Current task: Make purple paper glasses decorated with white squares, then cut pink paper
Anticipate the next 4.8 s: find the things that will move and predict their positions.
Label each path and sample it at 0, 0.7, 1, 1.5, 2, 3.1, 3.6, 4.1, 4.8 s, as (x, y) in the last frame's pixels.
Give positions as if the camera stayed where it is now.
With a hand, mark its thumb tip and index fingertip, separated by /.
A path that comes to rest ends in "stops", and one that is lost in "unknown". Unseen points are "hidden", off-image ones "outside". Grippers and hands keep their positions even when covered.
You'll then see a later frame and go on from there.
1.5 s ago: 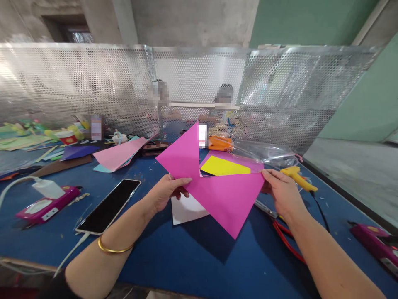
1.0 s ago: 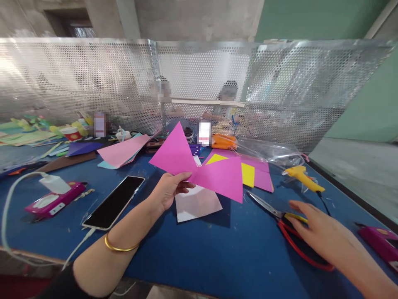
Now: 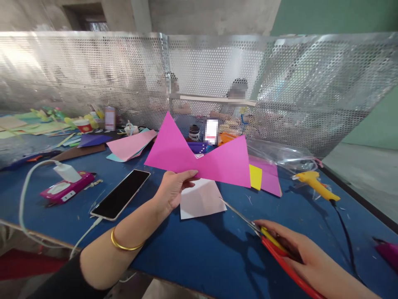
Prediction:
magenta paper sheet: (176, 153) (167, 148) (172, 149) (177, 153) (177, 152) (179, 153) (181, 154) (181, 154) (183, 158)
scissors with red and yellow handles: (262, 234) (236, 201) (236, 198) (236, 199) (236, 200) stops
left hand: (199, 170)/(197, 171) (193, 166)/(191, 165) (198, 169)/(195, 168) (202, 173)/(200, 171) (205, 175)/(202, 174) (204, 174)/(202, 173) (207, 175)/(206, 176) (204, 172)/(203, 175) (208, 176)/(207, 178)
right hand: (277, 257)/(255, 223) (237, 225)/(228, 198) (233, 213)/(226, 198) (234, 211)/(224, 202) (233, 212)/(224, 202) (232, 217)/(224, 204) (230, 214)/(230, 219) (230, 214)/(223, 213) (229, 217)/(229, 216)

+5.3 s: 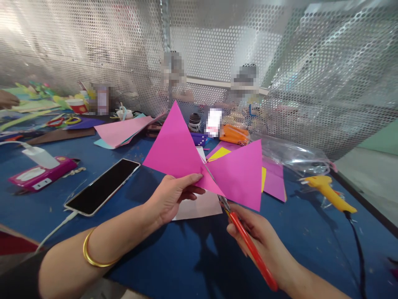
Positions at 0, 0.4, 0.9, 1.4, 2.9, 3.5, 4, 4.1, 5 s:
magenta paper sheet: (175, 149) (177, 151) (177, 152) (177, 152) (178, 151) (185, 137) (184, 137) (184, 140) (190, 132)
magenta paper offcut: (241, 174) (228, 173) (224, 175) (220, 176) (219, 177) (213, 175) (222, 164) (232, 158) (240, 161)
scissors with red and yellow handles: (231, 214) (230, 214) (233, 214) (232, 214) (258, 183) (267, 188) (287, 211) stops
left hand: (204, 176)/(203, 178) (202, 173)/(201, 175) (205, 177)/(205, 182) (206, 176)/(206, 181) (204, 179)/(203, 179) (193, 166)/(197, 167) (188, 161)/(190, 166) (186, 159)/(188, 164) (184, 156)/(188, 158)
right hand: (222, 221)/(225, 228) (222, 220)/(214, 218) (225, 220)/(222, 223) (224, 218)/(216, 218) (255, 189)/(260, 178) (253, 189)/(259, 177) (237, 175)/(230, 162) (244, 172)/(238, 159) (259, 175)/(249, 162)

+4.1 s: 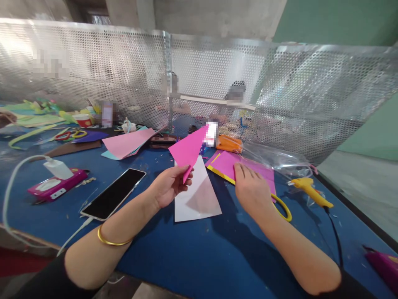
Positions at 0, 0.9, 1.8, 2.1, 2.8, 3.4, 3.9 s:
magenta paper sheet: (188, 150) (193, 144) (213, 144) (221, 145) (243, 143) (210, 127) (208, 152)
magenta paper offcut: (229, 164) (236, 167) (219, 189) (223, 195) (212, 205) (227, 180) (230, 188)
scissors with red and yellow handles: (277, 208) (277, 208) (266, 195) (285, 219) (283, 210) (303, 161) (249, 172)
left hand: (191, 166)/(192, 171) (189, 164)/(191, 166) (189, 155)/(181, 160) (192, 149)/(190, 152) (207, 139)/(206, 140) (214, 155)/(213, 152) (227, 178)/(220, 176)
right hand: (240, 176)/(234, 165) (252, 178)/(244, 168) (271, 205)/(266, 194) (286, 234)/(266, 205) (290, 232)/(258, 193) (272, 161)/(274, 153) (228, 174)/(232, 165)

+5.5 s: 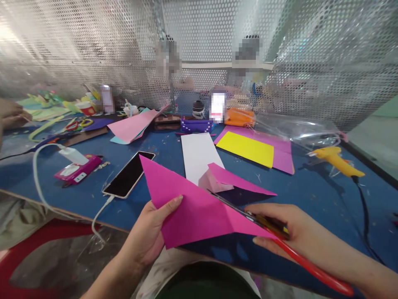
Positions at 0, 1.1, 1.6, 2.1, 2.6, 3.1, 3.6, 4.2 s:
magenta paper sheet: (190, 210) (195, 216) (192, 212) (186, 197) (234, 191) (286, 147) (282, 150) (286, 147)
magenta paper offcut: (233, 180) (233, 180) (233, 180) (233, 180) (233, 180) (245, 175) stops
scissors with red and yellow handles: hidden (253, 228) (269, 201) (284, 215) (287, 215) stops
left hand: (186, 197)/(185, 195) (195, 203)/(192, 201) (187, 200)/(187, 196) (177, 186)/(180, 180) (233, 174)/(235, 173) (238, 158)/(230, 159) (236, 164)/(231, 158) (233, 160)/(228, 157)

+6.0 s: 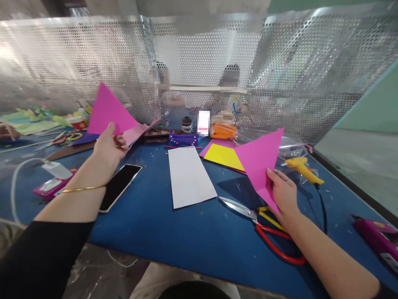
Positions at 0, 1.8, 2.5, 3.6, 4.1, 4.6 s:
magenta paper sheet: (260, 162) (232, 174) (223, 177) (219, 178) (227, 186) (228, 188)
magenta paper offcut: (109, 112) hidden (97, 136) stops
left hand: (130, 122)/(133, 123) (100, 121)/(86, 117) (218, 174)/(216, 176) (213, 173)/(214, 176) (222, 182)/(220, 185) (221, 182)/(219, 186)
right hand: (264, 169)/(268, 171) (242, 180)/(244, 188) (236, 190)/(235, 192) (241, 185)/(237, 182) (243, 182)/(249, 191) (246, 177)/(247, 189)

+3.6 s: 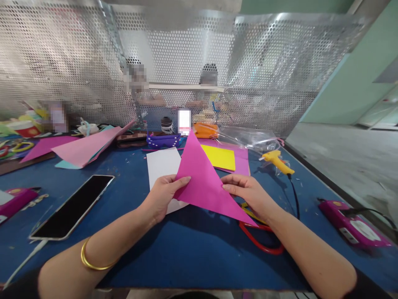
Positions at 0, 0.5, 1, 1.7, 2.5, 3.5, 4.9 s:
magenta paper sheet: (200, 181) (208, 189) (210, 190) (209, 158) (185, 203) (175, 192) (174, 185)
scissors with red and yellow handles: (252, 228) (252, 228) (252, 228) (252, 228) (249, 224) (287, 224) (219, 190)
left hand: (193, 177)/(195, 179) (203, 186)/(202, 188) (202, 186)/(201, 190) (181, 169)/(192, 169) (186, 183)/(184, 180) (175, 175)/(173, 171) (140, 195)/(151, 190)
right hand: (222, 186)/(219, 183) (223, 183)/(229, 191) (226, 177)/(228, 189) (229, 163)/(226, 172) (252, 216)/(241, 209) (280, 242)/(271, 209) (198, 199)/(210, 181)

